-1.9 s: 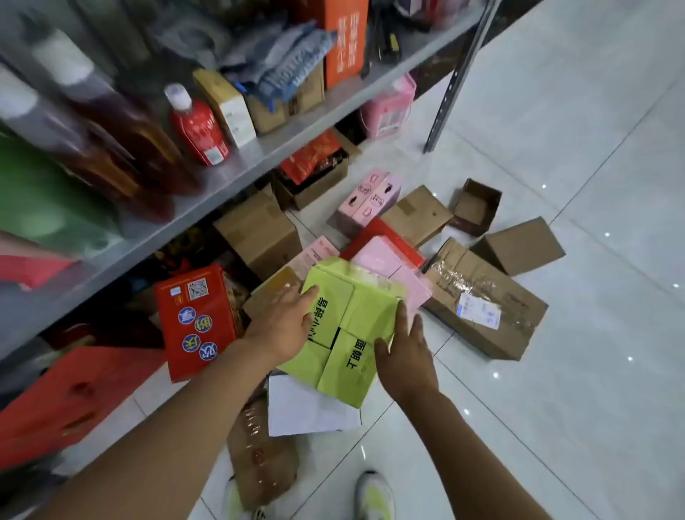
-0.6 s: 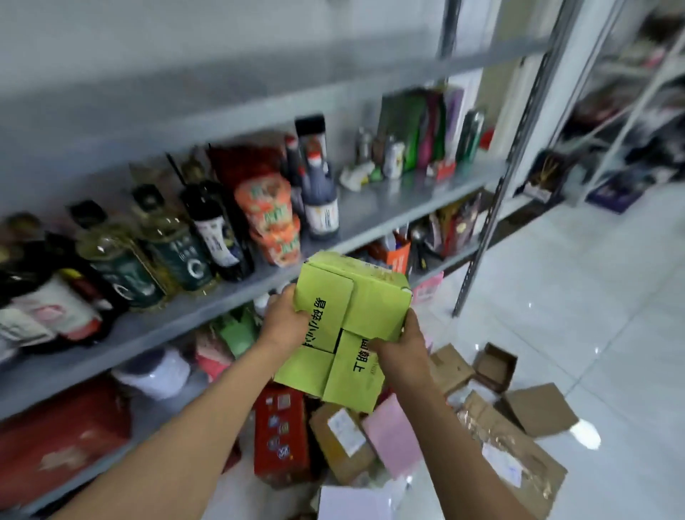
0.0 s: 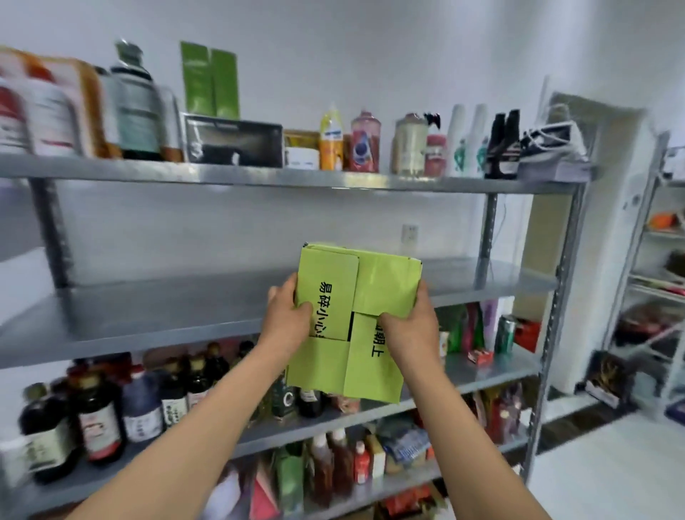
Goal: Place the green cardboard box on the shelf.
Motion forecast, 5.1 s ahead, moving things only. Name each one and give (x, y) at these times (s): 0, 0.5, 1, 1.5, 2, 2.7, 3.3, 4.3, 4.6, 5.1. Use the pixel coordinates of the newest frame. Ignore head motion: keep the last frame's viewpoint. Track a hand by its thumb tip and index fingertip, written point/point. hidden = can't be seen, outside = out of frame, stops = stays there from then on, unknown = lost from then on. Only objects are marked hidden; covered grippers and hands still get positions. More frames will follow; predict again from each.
green cardboard box: (352, 322) (266, 321) (162, 338) (101, 334) (97, 321) (87, 300) (88, 281) (92, 268) (97, 264) (97, 264)
left hand: (302, 304)/(303, 271) (205, 304)/(199, 249) (54, 355)/(76, 296) (46, 293)/outside (31, 266)/(13, 276) (10, 247)/outside (23, 241)/(26, 248) (45, 250)/(46, 255) (57, 287)/(56, 280) (116, 301)/(119, 284)
right hand: (382, 317)/(400, 278) (265, 291)/(312, 268) (167, 303)/(227, 285) (153, 289)/(169, 298) (137, 278)/(116, 294) (101, 268)/(96, 274) (83, 279)/(94, 264) (87, 260)/(98, 255) (119, 270)/(126, 259) (156, 303)/(165, 286)

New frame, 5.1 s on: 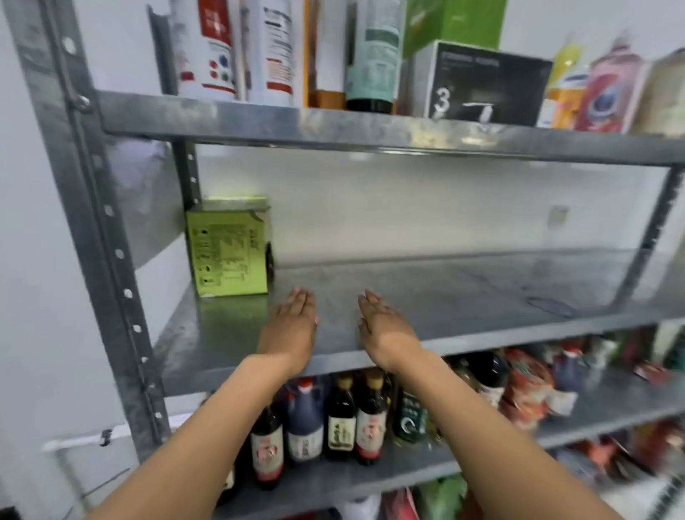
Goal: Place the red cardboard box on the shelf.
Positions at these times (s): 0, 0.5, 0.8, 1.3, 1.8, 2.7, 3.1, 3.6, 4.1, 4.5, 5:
left hand: (315, 311)/(308, 286) (500, 410)/(494, 371) (560, 482)/(550, 441) outside outside outside outside outside outside outside outside
right hand: (362, 316)/(361, 290) (554, 422)/(551, 377) (591, 484)/(596, 440) outside outside outside outside outside outside outside outside

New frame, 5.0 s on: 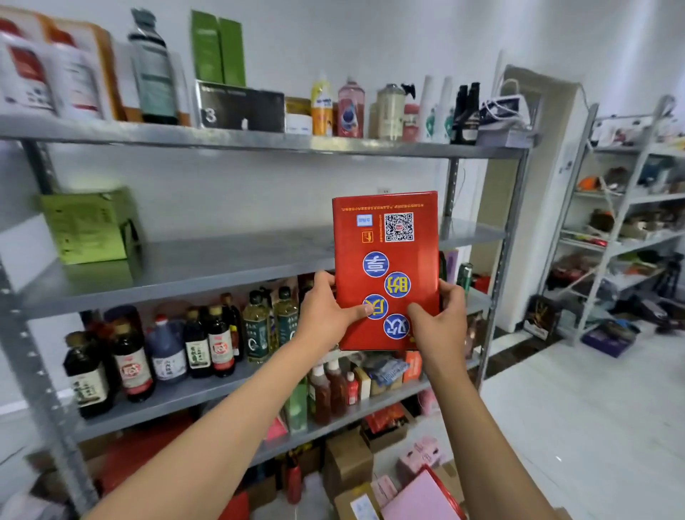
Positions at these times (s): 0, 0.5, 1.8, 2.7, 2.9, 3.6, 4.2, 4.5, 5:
red cardboard box with blue circles: (386, 271) (264, 249) (175, 249) (181, 246) (176, 237) (161, 233) (158, 225) (153, 220) (160, 221)
left hand: (373, 308)/(340, 290) (268, 294)/(237, 286) (126, 277)/(59, 243) (150, 259)/(127, 232) (147, 247)/(132, 212) (136, 245)/(134, 246) (134, 232)/(130, 239) (128, 227)/(124, 231) (132, 227)/(129, 231)
right hand: (413, 308)/(429, 286) (305, 262)/(313, 240) (168, 276)/(149, 259) (219, 302)/(220, 298) (216, 280)/(218, 274) (183, 221)/(199, 213) (175, 228)/(178, 219) (169, 221)/(172, 212) (178, 227)/(179, 217)

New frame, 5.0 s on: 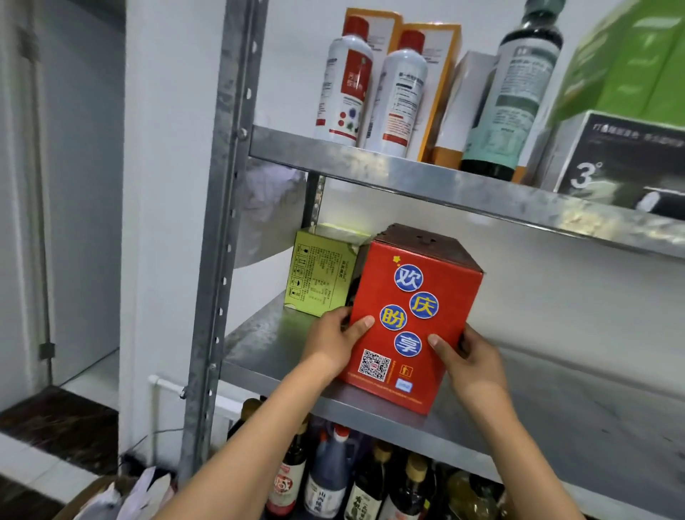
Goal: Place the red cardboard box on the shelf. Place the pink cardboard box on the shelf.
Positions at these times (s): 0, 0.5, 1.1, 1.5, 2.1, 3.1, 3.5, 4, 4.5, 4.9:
red cardboard box with blue circles: (409, 318) (389, 305) (393, 293) stops
left hand: (371, 314)/(364, 312) (357, 301)/(351, 304) (365, 292)/(350, 303) (378, 290)/(353, 265) (516, 459)/(512, 404) outside outside outside outside outside
right hand: (430, 337)/(436, 320) (411, 317)/(417, 302) (412, 305)/(419, 295) (433, 309)/(452, 298) (542, 496)/(554, 450) outside unknown

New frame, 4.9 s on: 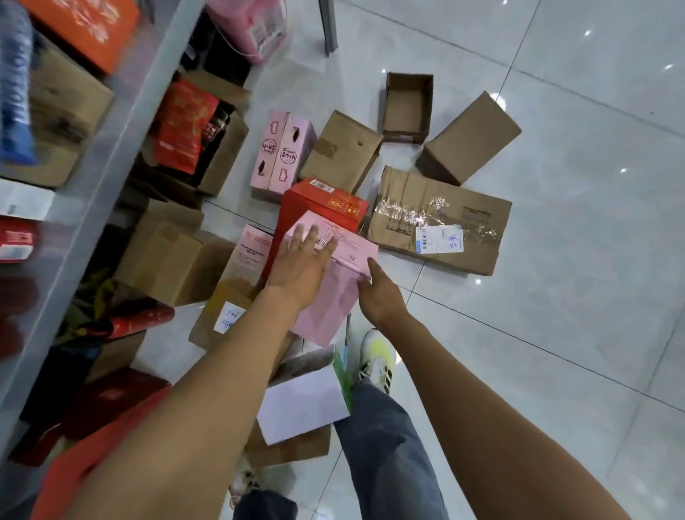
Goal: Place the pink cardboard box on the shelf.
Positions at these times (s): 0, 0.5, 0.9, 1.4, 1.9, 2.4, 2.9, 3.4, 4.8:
pink cardboard box: (326, 277) (332, 279) (326, 247) outside hidden hidden hidden hidden hidden
left hand: (318, 263)/(335, 230) (327, 263)/(320, 246) (299, 287)/(283, 254) unknown
right hand: (362, 276)/(369, 257) (368, 285)/(363, 273) (381, 280)/(377, 249) unknown

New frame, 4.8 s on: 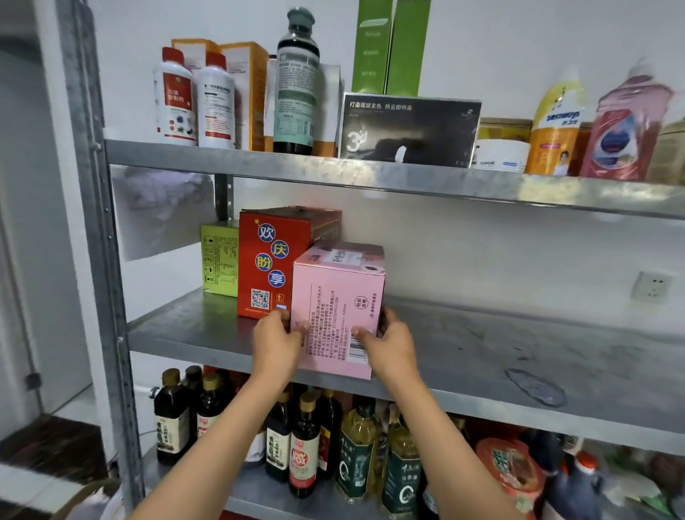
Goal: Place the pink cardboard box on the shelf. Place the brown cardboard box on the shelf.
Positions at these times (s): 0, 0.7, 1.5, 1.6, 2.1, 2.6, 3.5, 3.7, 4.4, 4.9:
pink cardboard box: (338, 309) (337, 273) (347, 265) (347, 263) (350, 267) hidden hidden hidden hidden hidden
left hand: (305, 320)/(297, 325) (314, 308)/(317, 305) (346, 303)/(345, 306) (349, 304)/(347, 301) (392, 320)/(400, 303) (666, 448)/outside unknown
right hand: (357, 329)/(365, 308) (351, 296)/(359, 280) (362, 282)/(370, 271) (364, 282)/(371, 279) (427, 324)/(435, 310) outside unknown

